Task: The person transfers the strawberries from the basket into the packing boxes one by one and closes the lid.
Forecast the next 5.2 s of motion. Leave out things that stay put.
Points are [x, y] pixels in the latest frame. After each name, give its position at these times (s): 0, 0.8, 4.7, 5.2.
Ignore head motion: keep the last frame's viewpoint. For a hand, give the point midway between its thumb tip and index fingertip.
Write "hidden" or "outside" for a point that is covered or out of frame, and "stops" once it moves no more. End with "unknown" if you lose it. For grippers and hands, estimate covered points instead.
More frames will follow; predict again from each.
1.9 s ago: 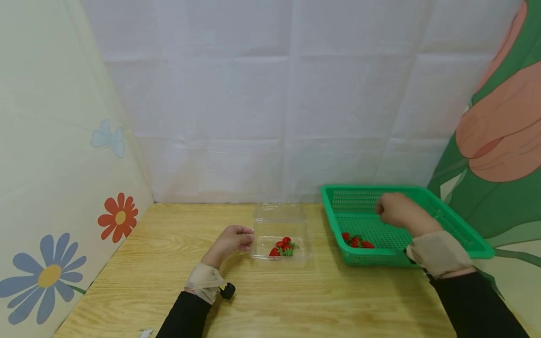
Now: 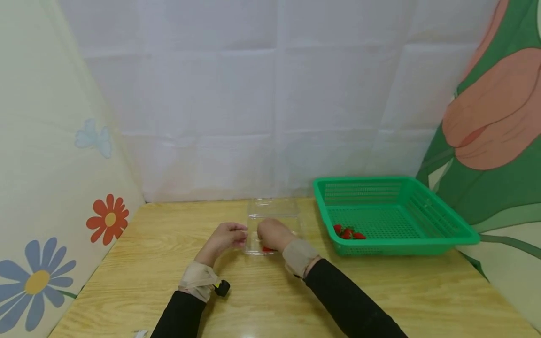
red strawberry with green leaves: hidden hidden [397, 233] [373, 213]
right hand: [276, 241] [275, 241] [415, 232] [390, 213]

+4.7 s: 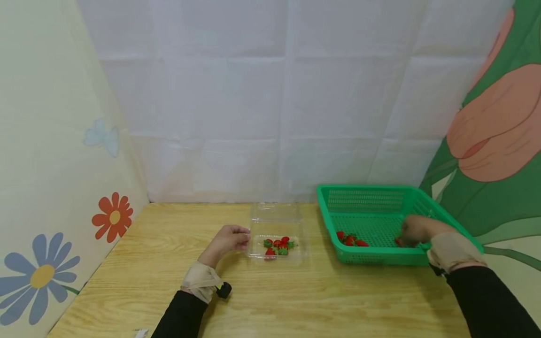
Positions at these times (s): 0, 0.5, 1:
red strawberry with green leaves: [398, 241] [375, 221] [320, 217]
right hand: [417, 241] [391, 220] [335, 222]

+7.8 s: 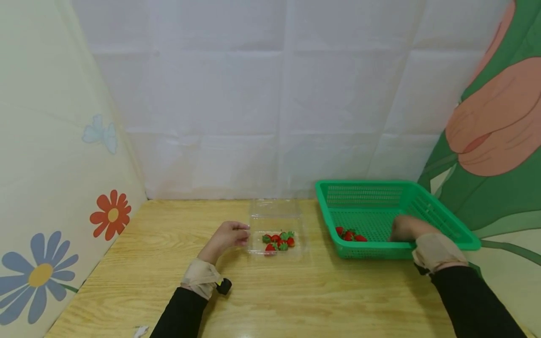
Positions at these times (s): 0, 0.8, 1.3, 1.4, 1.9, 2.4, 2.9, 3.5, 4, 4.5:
red strawberry with green leaves: hidden [362, 203] [319, 205] [313, 208] [278, 223] [263, 232] [261, 239] [260, 247] stops
right hand: [405, 239] [370, 212] [329, 215] [321, 217] [288, 232] [274, 242] [272, 246] [273, 248] [277, 240] [301, 216]

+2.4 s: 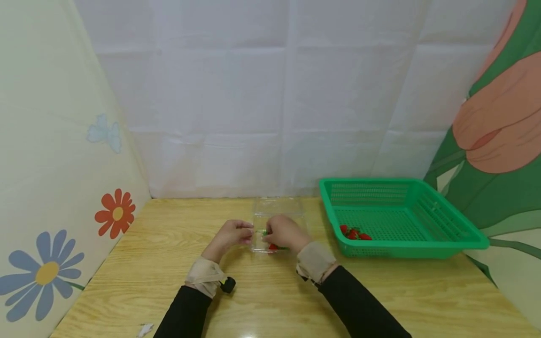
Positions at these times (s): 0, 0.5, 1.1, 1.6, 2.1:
red strawberry with green leaves: [267, 231] [265, 237] [263, 246] stops
right hand: [278, 240] [276, 245] [277, 247] [281, 239] [305, 214]

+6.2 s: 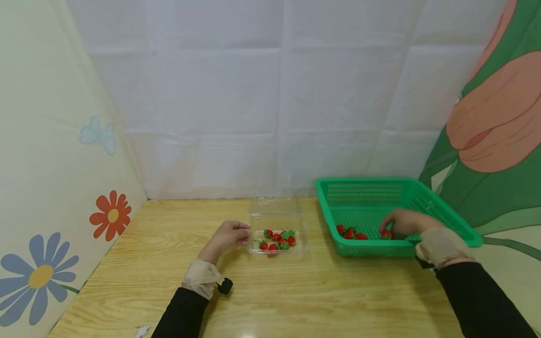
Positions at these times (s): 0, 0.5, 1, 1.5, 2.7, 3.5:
red strawberry with green leaves: [386, 234] [371, 214] [327, 209] [287, 221] [271, 233] [270, 235]
right hand: [402, 234] [381, 218] [336, 213] [296, 226] [280, 245] [282, 243]

